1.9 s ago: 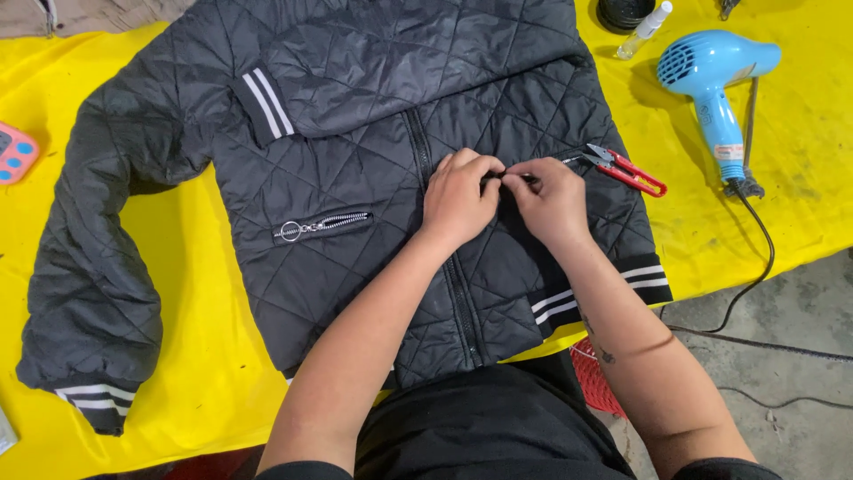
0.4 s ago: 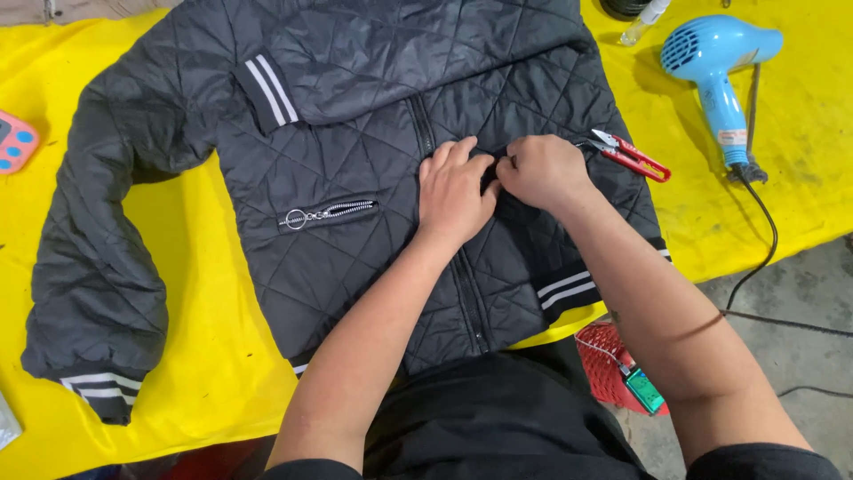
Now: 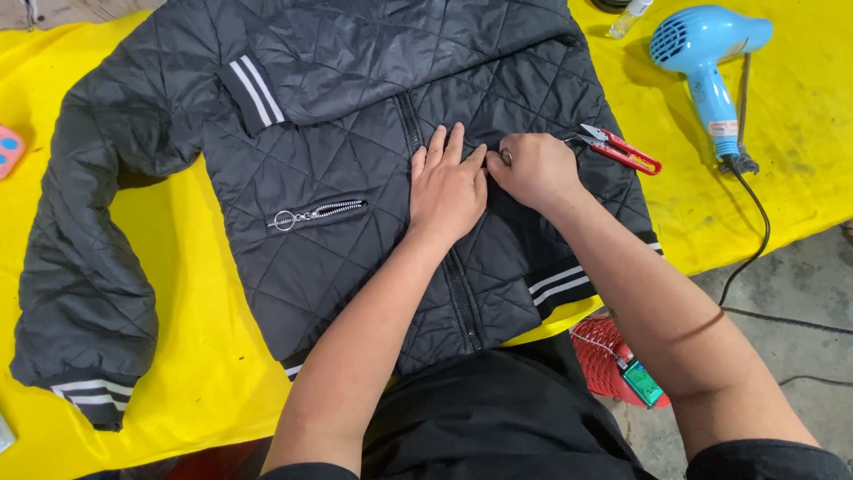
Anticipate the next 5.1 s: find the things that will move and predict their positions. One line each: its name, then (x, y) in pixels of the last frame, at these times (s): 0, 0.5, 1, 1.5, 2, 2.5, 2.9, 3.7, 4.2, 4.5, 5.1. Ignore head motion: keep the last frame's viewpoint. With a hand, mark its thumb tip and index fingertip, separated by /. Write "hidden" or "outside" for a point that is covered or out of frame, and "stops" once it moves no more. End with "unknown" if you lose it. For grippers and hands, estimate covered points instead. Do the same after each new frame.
metal ring zipper pull: (504, 157) (515, 154) (527, 150) (513, 155) (508, 159) (507, 162) (509, 168) (518, 152) (511, 151) (501, 150) (511, 151)
left hand: (479, 170)/(481, 149) (488, 188)/(485, 161) (491, 186)/(486, 160) (497, 152)/(493, 145) (492, 148)/(492, 152) (489, 161)/(492, 164) (486, 157)/(486, 162) (493, 167)/(490, 163) (485, 174)/(485, 164) (478, 177)/(479, 161) (477, 182)/(478, 164)
right hand: (491, 154)/(508, 162) (493, 150)/(510, 168) (512, 137)/(524, 154) (509, 161)/(512, 163) (505, 164)/(507, 164) (508, 164)/(507, 162) (509, 169)/(512, 168) (528, 138)/(524, 150) (504, 152)/(512, 156) (503, 154)/(509, 176) (536, 131)/(539, 149)

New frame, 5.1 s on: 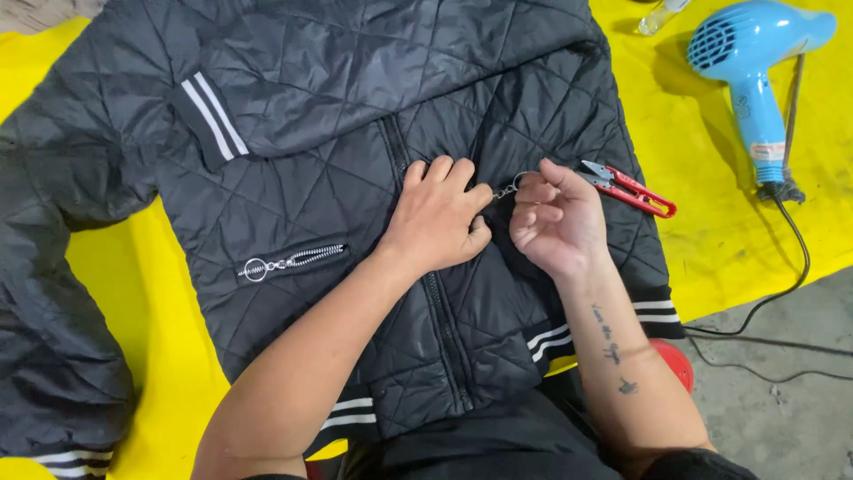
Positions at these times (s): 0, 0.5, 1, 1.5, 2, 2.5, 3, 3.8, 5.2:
metal ring zipper pull: (516, 185) (522, 187) (504, 215) (527, 211) (553, 219) (529, 235) (520, 236) (507, 243) (531, 208)
left hand: (476, 223)/(478, 201) (462, 215)/(471, 204) (487, 205)/(476, 195) (511, 237)/(483, 157) (507, 250)/(473, 155) (501, 244)/(473, 159) (483, 225)/(483, 210) (485, 231)/(489, 196) (490, 214)/(485, 204)
right hand: (546, 164)/(548, 185) (536, 167)/(525, 184) (512, 177)/(512, 165) (544, 147)/(539, 137) (554, 154)/(560, 148) (526, 192)/(523, 187) (513, 193)/(516, 186) (515, 192)/(525, 190) (519, 159)/(525, 177)

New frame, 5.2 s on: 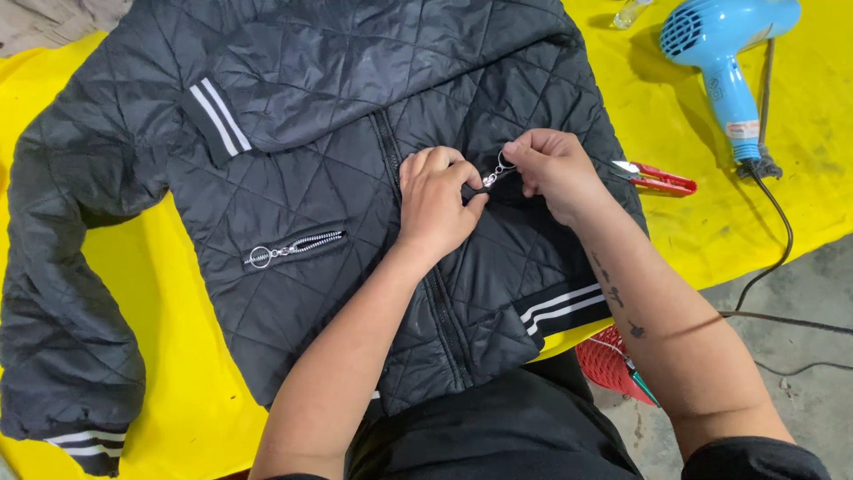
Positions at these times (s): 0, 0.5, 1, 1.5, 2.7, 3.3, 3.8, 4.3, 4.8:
metal ring zipper pull: (503, 164) (512, 161) (498, 173) (498, 173) (498, 173) (498, 173) (470, 180) (480, 182) (479, 195)
right hand: (504, 145)/(510, 162) (502, 167)/(518, 146) (496, 190)/(494, 186) (497, 203)/(497, 203) (490, 186)/(512, 140) (482, 179)/(491, 163) (486, 168)/(484, 159) (480, 178)/(481, 163) (485, 182)/(487, 172)

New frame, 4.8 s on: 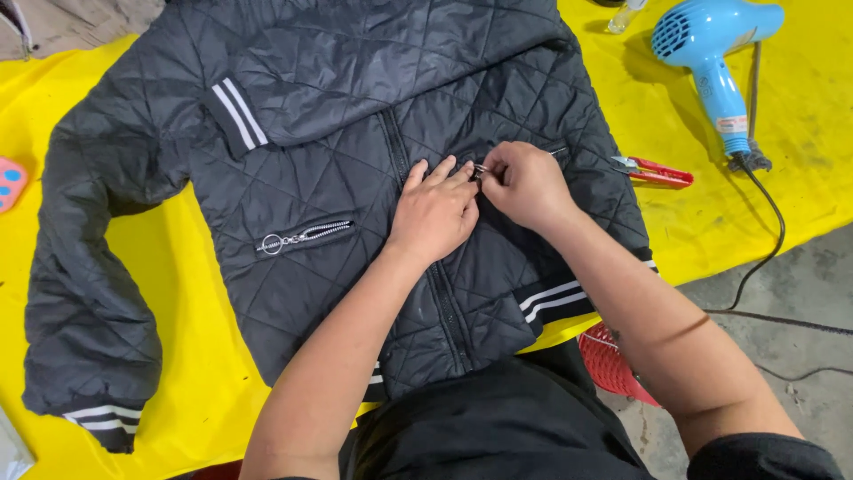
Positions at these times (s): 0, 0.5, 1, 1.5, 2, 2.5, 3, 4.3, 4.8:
metal ring zipper pull: (481, 168) (467, 171) (476, 191) (484, 165) (492, 159) (481, 160) (512, 155) (504, 161) (504, 161)
left hand: (471, 196)/(477, 186) (477, 197)/(481, 187) (478, 199)/(480, 188) (471, 198)/(477, 188) (471, 199)/(475, 187) (470, 199)/(474, 189) (465, 202)/(470, 188) (451, 199)/(449, 177) (452, 198)/(450, 179)
right hand: (488, 175)/(489, 166) (485, 169)/(493, 164) (495, 196)/(485, 175) (484, 169)/(489, 164) (483, 162)/(494, 161) (482, 168)/(485, 160) (511, 155)/(519, 155) (760, 163)/(763, 151) (720, 123)/(732, 118)

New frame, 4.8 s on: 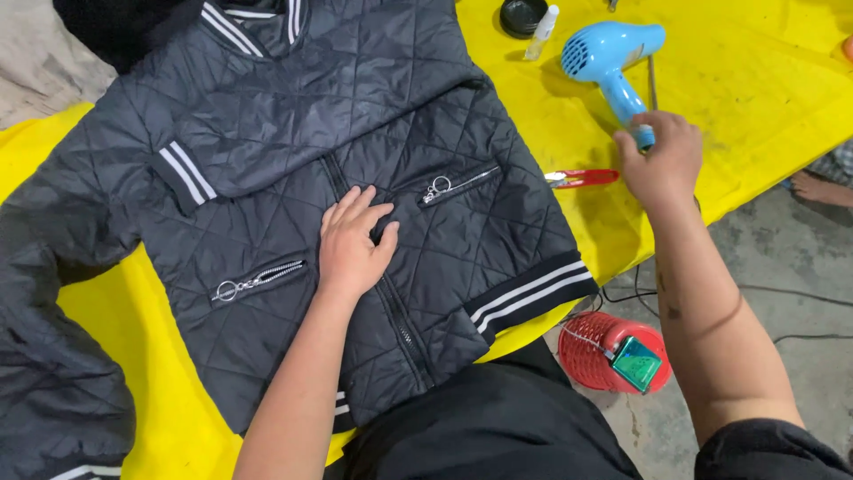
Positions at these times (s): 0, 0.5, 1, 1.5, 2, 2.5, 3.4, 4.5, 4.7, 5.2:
red thread snips: (581, 179) (581, 179) (581, 179) (565, 196) (579, 175) (515, 189) (547, 171) (522, 187) stops
left hand: (394, 225)/(392, 207) (391, 221)/(389, 206) (390, 222)/(390, 208) (394, 221)/(395, 214) (440, 208)/(435, 206) (424, 196)/(425, 202) (425, 207)/(431, 205) (442, 192)/(433, 174) (445, 194)/(442, 181) (441, 184)/(435, 194)
right hand: (622, 132)/(631, 127) (597, 170)/(596, 164) (656, 120)/(665, 115) (556, 203)/(559, 183) (569, 182)/(574, 162) (516, 171)/(511, 156) (569, 151)/(551, 144) (526, 164)/(525, 152) (525, 166)/(524, 153) (519, 168)/(519, 154)

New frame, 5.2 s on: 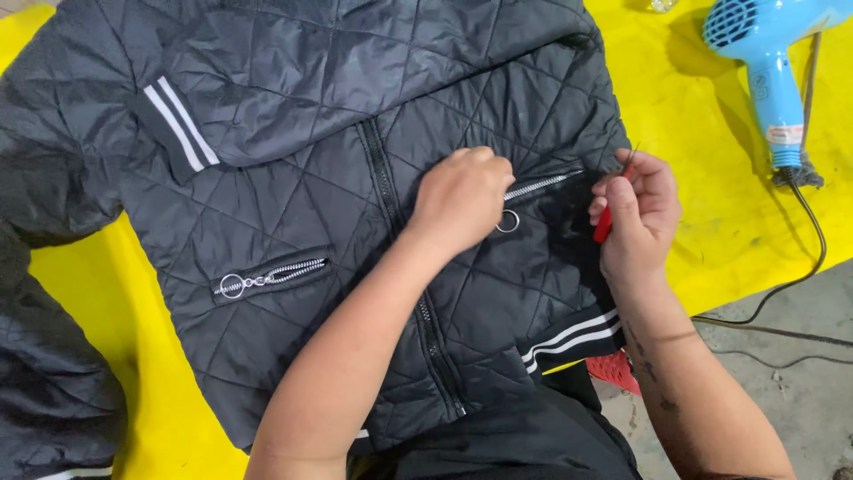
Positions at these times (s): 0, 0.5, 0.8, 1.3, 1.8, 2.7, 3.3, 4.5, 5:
red thread snips: (614, 199) (611, 198) (615, 199) (618, 200) (613, 201) (611, 204) (598, 193) (570, 203) (569, 204)
left hand: (506, 179)/(496, 189) (507, 178)/(499, 192) (509, 195)/(505, 188) (523, 192)/(514, 161) (527, 190)/(522, 176) (527, 164)/(521, 174) stops
right hand: (619, 179)/(621, 156) (613, 181)/(616, 157) (624, 178)/(629, 149) (631, 178)/(636, 146) (624, 177)/(623, 147) (622, 180)/(620, 151) (564, 185)/(589, 152) (556, 198)/(565, 178) (553, 200)/(566, 180)

